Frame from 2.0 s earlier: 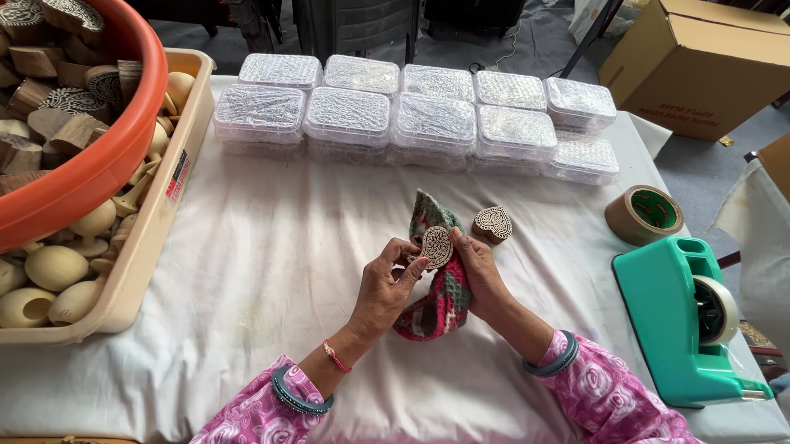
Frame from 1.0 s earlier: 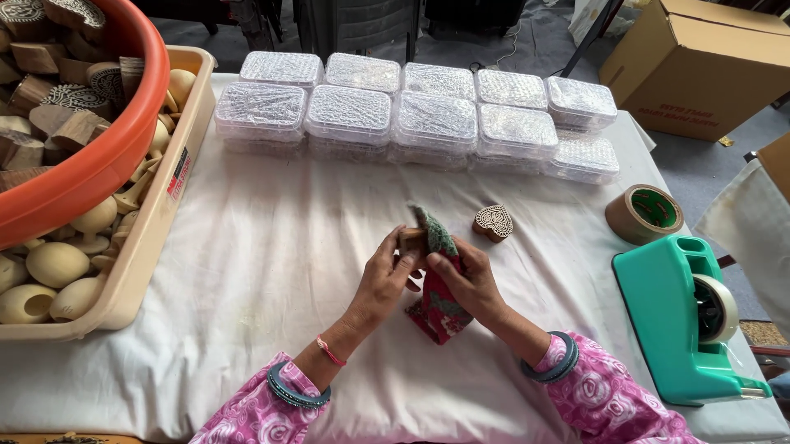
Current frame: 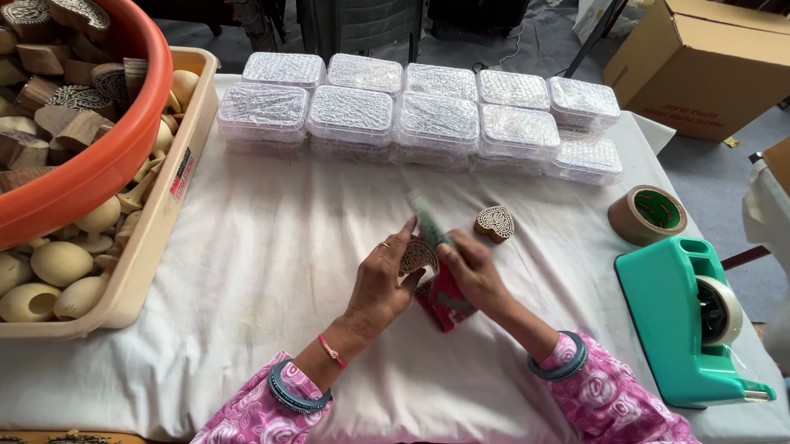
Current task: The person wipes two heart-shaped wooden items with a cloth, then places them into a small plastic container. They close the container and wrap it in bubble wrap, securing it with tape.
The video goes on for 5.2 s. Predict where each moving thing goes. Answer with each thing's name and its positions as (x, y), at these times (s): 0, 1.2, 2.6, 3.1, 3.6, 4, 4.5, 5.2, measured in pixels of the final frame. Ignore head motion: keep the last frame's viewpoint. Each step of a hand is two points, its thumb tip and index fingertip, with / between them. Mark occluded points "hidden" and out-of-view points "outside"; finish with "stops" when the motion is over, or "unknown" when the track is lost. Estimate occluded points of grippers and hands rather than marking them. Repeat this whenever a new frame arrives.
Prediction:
paisley-shaped carved wooden block: (418, 258) (392, 232) (389, 242) (416, 263) (457, 227) stops
red and green knitted cloth: (444, 279) (440, 292) (435, 292) (431, 334) (431, 334) (434, 334) (435, 334) (406, 294)
left hand: (420, 271)/(409, 215) (415, 253)/(392, 214) (371, 226)/(384, 220) (391, 234)/(405, 227) (434, 269)/(429, 253) (443, 284)/(434, 260) (441, 316)/(451, 278) (384, 249)/(360, 206)
right hand: (450, 242)/(441, 244) (445, 274)/(430, 262) (429, 298)/(424, 280) (425, 285)/(418, 239) (440, 242)/(464, 218) (486, 236)/(493, 194) (501, 246)/(479, 203) (422, 292)/(398, 252)

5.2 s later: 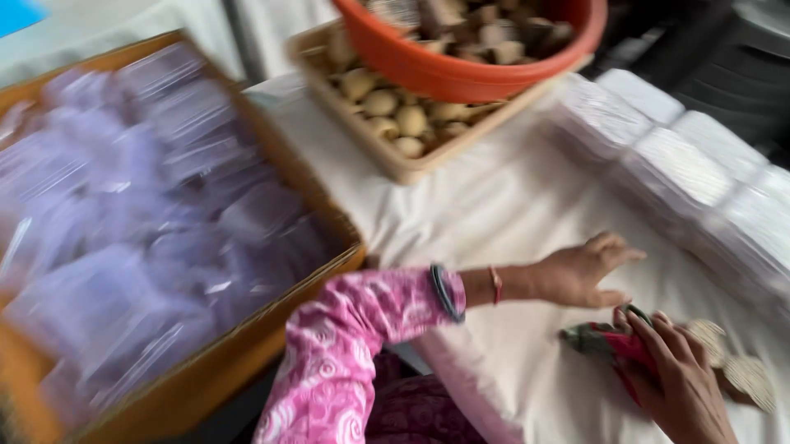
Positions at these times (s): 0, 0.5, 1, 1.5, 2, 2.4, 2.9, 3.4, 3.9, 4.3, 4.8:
red and green knitted cloth: (621, 348) (615, 347) (611, 349) (623, 362) (631, 350) (657, 388) (657, 388) (657, 388) (657, 388) (657, 388) (633, 365)
clear plastic container with hinged lid: hidden (209, 99) (218, 99) (210, 95) (414, 175) (715, 294) (731, 332) (715, 314) (735, 321) (701, 313) (676, 260)
left hand: (625, 299)/(638, 250) (265, 134)/(255, 127) (235, 128)/(206, 100) (218, 114)/(193, 98) outside (646, 270)/(685, 250) (670, 310)/(663, 262) (686, 324)/(659, 233) (675, 328)/(694, 247) (677, 260)/(677, 235) (636, 205)/(629, 230)
right hand: (617, 363)/(632, 313) (612, 366)/(637, 321) (610, 365)/(637, 328) (611, 384)/(640, 337) (619, 371)/(646, 332) (722, 388)/(783, 363) (680, 370)/(726, 363) (694, 374)/(716, 356) outside (784, 312)/(785, 311) (626, 390)/(639, 353)

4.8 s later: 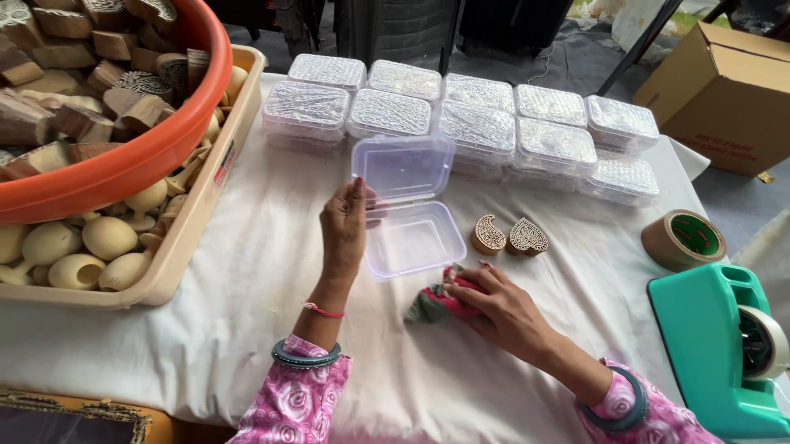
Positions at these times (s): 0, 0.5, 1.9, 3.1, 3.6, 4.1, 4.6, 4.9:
red and green knitted cloth: (449, 300) (458, 200) (444, 215) (435, 238) (441, 248) (408, 280) (418, 255) (413, 265)
clear plastic container with hinged lid: (407, 210) (457, 247) (430, 224) (411, 210) (403, 209) (413, 211) (407, 214) (420, 203)
left hand: (357, 181)/(373, 197) (430, 221)/(439, 212) (406, 207)/(424, 194) (382, 203)/(401, 182) (357, 197)/(381, 174) (377, 198)/(397, 178) (379, 200)/(399, 188) (389, 206)/(403, 192)
right hand: (461, 317)/(447, 285) (453, 206)/(450, 182) (450, 222)/(450, 196) (435, 245)/(436, 226) (438, 245)/(429, 230) (426, 283)/(408, 261) (435, 248)/(428, 215) (427, 269)/(430, 254)

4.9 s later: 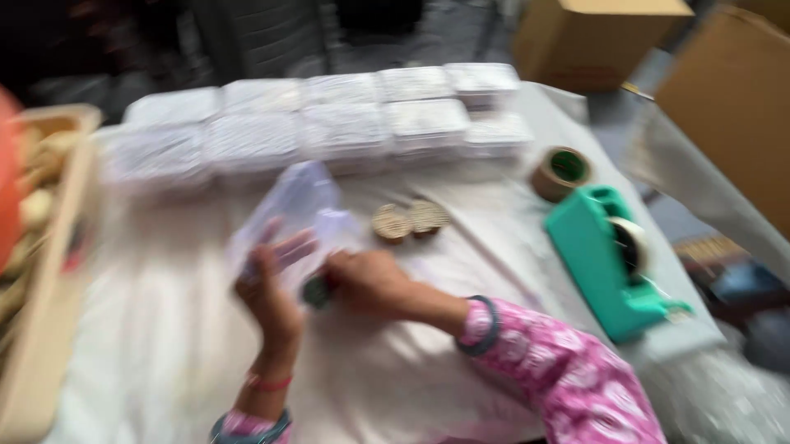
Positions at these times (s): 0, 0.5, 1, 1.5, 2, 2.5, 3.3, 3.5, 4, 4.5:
red and green knitted cloth: (320, 290) (359, 239) (360, 299) (336, 325) (355, 310) (384, 239) (371, 286) (353, 309) (335, 290) (358, 286)
clear plastic container with hinged lid: (296, 231) (317, 235) (307, 240) (303, 246) (300, 247) (307, 249) (322, 252) (312, 242) (328, 240) (324, 230)
left hand: (259, 248)/(278, 224) (265, 224)/(285, 207) (260, 234)/(275, 216) (255, 260)/(276, 244) (249, 250)/(264, 237) (266, 249)/(290, 244) (278, 252)/(307, 237) (272, 252)/(297, 241) (295, 251)/(311, 244) (291, 241)/(304, 232)
right hand: (338, 287)/(337, 271) (377, 247)/(369, 229) (347, 326)/(333, 307) (344, 332)/(336, 317) (373, 301)/(367, 287) (407, 240)/(400, 217) (372, 267)/(371, 256) (366, 313)/(352, 286) (350, 316)/(324, 315) (358, 327)/(338, 316)

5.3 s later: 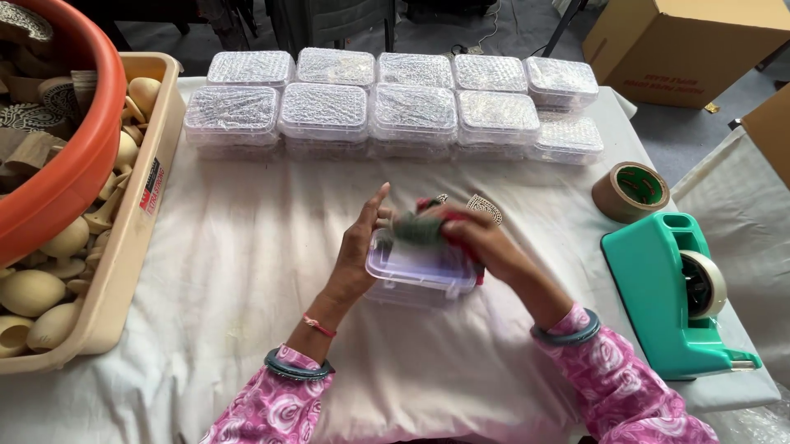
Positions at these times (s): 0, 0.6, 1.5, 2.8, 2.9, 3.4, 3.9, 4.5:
red and green knitted cloth: (442, 232) (408, 238) (424, 274) (445, 248) (439, 248) (435, 251) (412, 257) (433, 306)
clear plastic container with hinged lid: (417, 263) (407, 270) (405, 262) (383, 231) (379, 227) (394, 200) (396, 194) (417, 216)
left hand: (402, 240)/(382, 184) (390, 236)/(351, 180) (390, 239)/(361, 183) (353, 212)/(351, 203) (349, 212)/(346, 206) (385, 232)/(382, 211) (385, 224)/(389, 201) (396, 222)/(403, 207)
right hand: (454, 223)/(439, 209) (421, 249)/(414, 238) (438, 321)/(415, 322) (446, 257)/(441, 235) (445, 263)/(441, 244) (434, 280)/(425, 261) (431, 283)/(416, 269) (428, 285)/(415, 260)

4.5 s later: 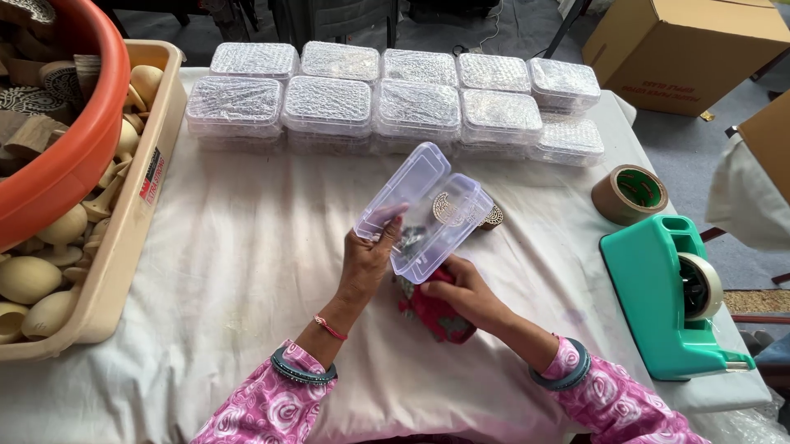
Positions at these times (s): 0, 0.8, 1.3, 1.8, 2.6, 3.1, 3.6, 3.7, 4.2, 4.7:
red and green knitted cloth: (436, 305) (444, 238) (437, 236) (413, 201) (548, 264) (589, 254) stops
clear plastic container with hinged lid: (423, 215) (414, 230) (407, 224) (417, 241) (415, 246) (413, 229) (403, 223) stops
left hand: (402, 220)/(409, 206) (395, 216)/(404, 206) (383, 211)/(403, 203) (416, 237)/(413, 226) (406, 228)/(400, 218) (403, 210)/(399, 199) (399, 256)/(364, 212) (407, 274)/(372, 213) (405, 281)/(367, 209) (405, 281)/(365, 207)
right hand: (432, 284)/(418, 259) (450, 254)/(441, 225) (442, 264)/(432, 240) (411, 228)/(404, 196) (538, 223)/(533, 220) (450, 245)/(452, 240) (462, 224)/(461, 228) (499, 199)/(497, 198) (477, 241)/(479, 191) (449, 230)/(450, 194)

